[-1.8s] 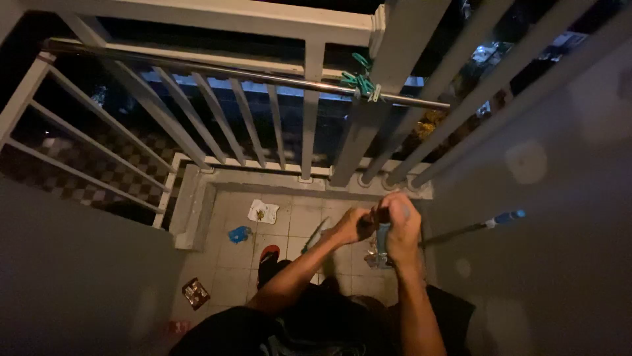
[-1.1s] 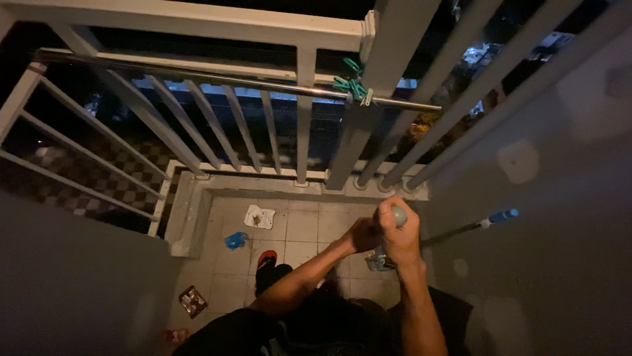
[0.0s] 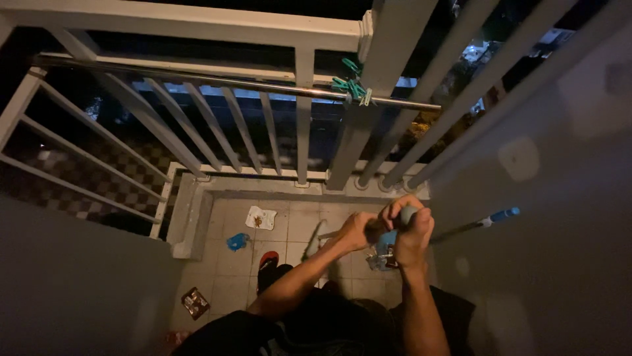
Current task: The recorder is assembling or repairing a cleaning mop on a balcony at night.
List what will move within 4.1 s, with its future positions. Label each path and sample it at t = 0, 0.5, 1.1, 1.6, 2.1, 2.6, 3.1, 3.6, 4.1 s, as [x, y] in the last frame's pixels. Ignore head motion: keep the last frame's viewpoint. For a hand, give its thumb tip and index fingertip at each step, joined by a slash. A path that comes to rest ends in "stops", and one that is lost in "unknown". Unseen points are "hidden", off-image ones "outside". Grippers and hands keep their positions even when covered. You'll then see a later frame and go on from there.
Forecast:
left hand: [383, 235]/[383, 227] [374, 223]/[370, 222] [386, 231]/[384, 232] [391, 231]/[386, 229] [390, 233]/[388, 224] [378, 231]/[373, 230] [377, 228]/[373, 231] [381, 234]/[377, 232] [381, 236]/[376, 230]
right hand: [428, 208]/[395, 216] [401, 195]/[384, 208] [407, 201]/[392, 216] [399, 204]/[389, 218] [392, 205]/[384, 216] [412, 203]/[393, 214] [403, 201]/[386, 214] [390, 207]/[382, 218] [387, 210]/[382, 223]

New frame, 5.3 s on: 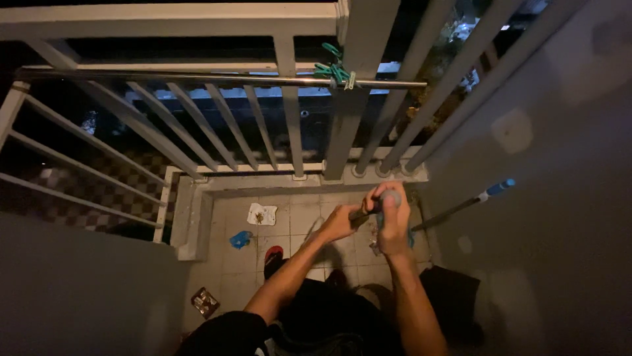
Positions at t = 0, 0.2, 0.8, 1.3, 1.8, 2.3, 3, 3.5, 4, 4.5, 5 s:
grey-handled broom with green bristles: [355, 218] [356, 218] [360, 226] [364, 226] [367, 211] [357, 194] [367, 190] [375, 194] [369, 194] [354, 183] [333, 166]
left hand: [366, 218]/[365, 213] [368, 221]/[366, 218] [377, 224]/[375, 220] [380, 224]/[377, 221] [378, 215]/[378, 212] [368, 199]/[372, 192] [378, 195]/[385, 190] [388, 197]/[385, 200] [382, 200]/[380, 199] [371, 187]/[366, 190] [347, 176]/[345, 176]
right hand: [388, 196]/[377, 195] [385, 195]/[376, 197] [373, 197]/[372, 199] [379, 198]/[376, 201] [393, 191]/[386, 190] [382, 175]/[377, 177] [389, 163]/[383, 167] [397, 162]/[392, 168] [382, 156]/[382, 163] [371, 140]/[368, 147] [359, 126]/[351, 136]

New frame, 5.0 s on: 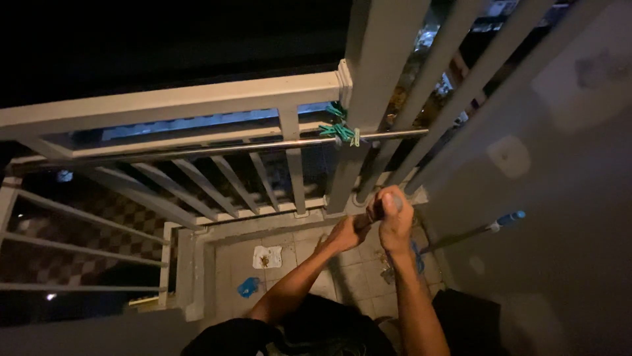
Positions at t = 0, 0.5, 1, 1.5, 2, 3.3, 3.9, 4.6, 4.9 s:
grey-handled broom with green bristles: [358, 224] [349, 231] [348, 243] [353, 253] [358, 262] [371, 257] [381, 262] [360, 259] [358, 255]
left hand: [369, 228]/[366, 226] [362, 231]/[358, 232] [366, 239]/[358, 245] [378, 248]/[375, 237] [378, 245]/[376, 252] [377, 254]/[376, 253] [387, 251]/[383, 255] [382, 246]/[377, 243] [373, 243]/[375, 244]
right hand: [388, 195]/[378, 202] [367, 204]/[359, 209] [360, 217]/[355, 223] [350, 228]/[352, 235] [364, 238]/[362, 243] [400, 233]/[391, 240] [398, 243]/[392, 246] [365, 237]/[364, 243] [370, 233]/[366, 238]

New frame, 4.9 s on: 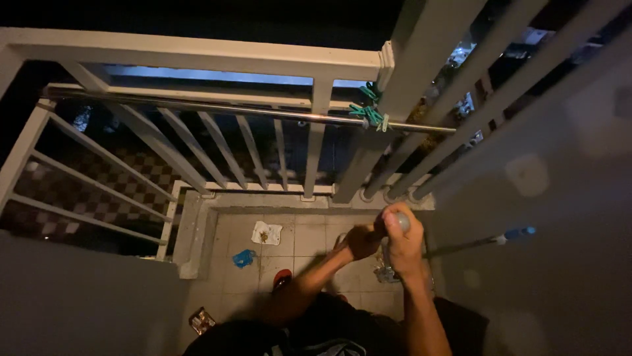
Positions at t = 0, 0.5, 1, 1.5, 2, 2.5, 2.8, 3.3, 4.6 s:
grey-handled broom with green bristles: [367, 239] [356, 232] [348, 231] [355, 231] [363, 236] [366, 237] [369, 240] [376, 237] [376, 239]
left hand: [381, 233]/[382, 234] [368, 238]/[364, 236] [364, 227]/[358, 234] [371, 227]/[366, 233] [384, 233]/[377, 232] [384, 235]/[381, 229] [389, 235]/[388, 227] [386, 239]/[382, 242] [394, 236]/[389, 236]
right hand: [389, 214]/[383, 219] [387, 207]/[379, 212] [365, 202]/[359, 211] [370, 203]/[365, 212] [374, 205]/[372, 212] [376, 207]/[375, 214] [375, 209]/[375, 216] [415, 216]/[402, 219] [402, 211]/[395, 218]

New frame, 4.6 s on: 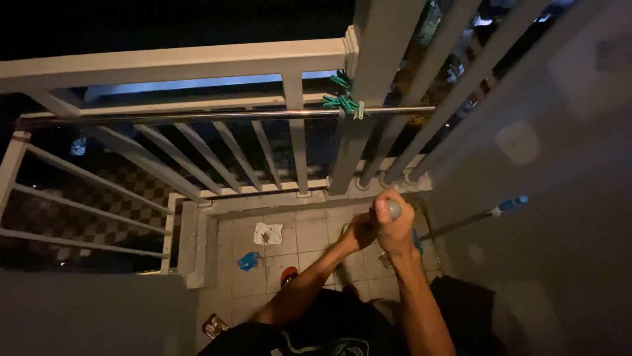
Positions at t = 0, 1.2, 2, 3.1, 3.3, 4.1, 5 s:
left hand: [384, 224]/[380, 225] [381, 231]/[378, 228] [369, 222]/[368, 220] [383, 226]/[386, 225] [390, 227]/[391, 226] [384, 224]/[380, 223] [378, 231]/[376, 226]
right hand: [380, 202]/[375, 209] [378, 211]/[374, 213] [385, 205]/[369, 208] [402, 215]/[389, 221] [406, 217]/[394, 223] [388, 218]/[380, 221] [390, 226]/[380, 220]

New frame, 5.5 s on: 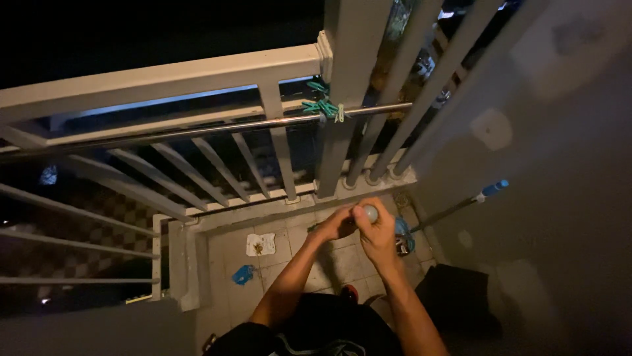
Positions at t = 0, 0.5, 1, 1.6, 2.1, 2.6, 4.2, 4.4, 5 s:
grey-handled broom with green bristles: [344, 223] [346, 226] [352, 228] [358, 229] [360, 230] [360, 229] [357, 237] [359, 237] [361, 242]
left hand: [360, 222]/[364, 217] [361, 226]/[362, 221] [369, 226]/[369, 224] [374, 223]/[370, 225] [374, 234]/[372, 231] [370, 235]/[368, 233] [379, 230]/[374, 230] [382, 228]/[376, 224] [384, 237]/[379, 228]
right hand: [357, 209]/[357, 210] [359, 209]/[359, 213] [367, 208]/[365, 213] [375, 205]/[370, 212] [396, 205]/[378, 215] [403, 196]/[385, 202] [375, 200]/[371, 216] [370, 203]/[367, 217] [367, 213]/[369, 223]

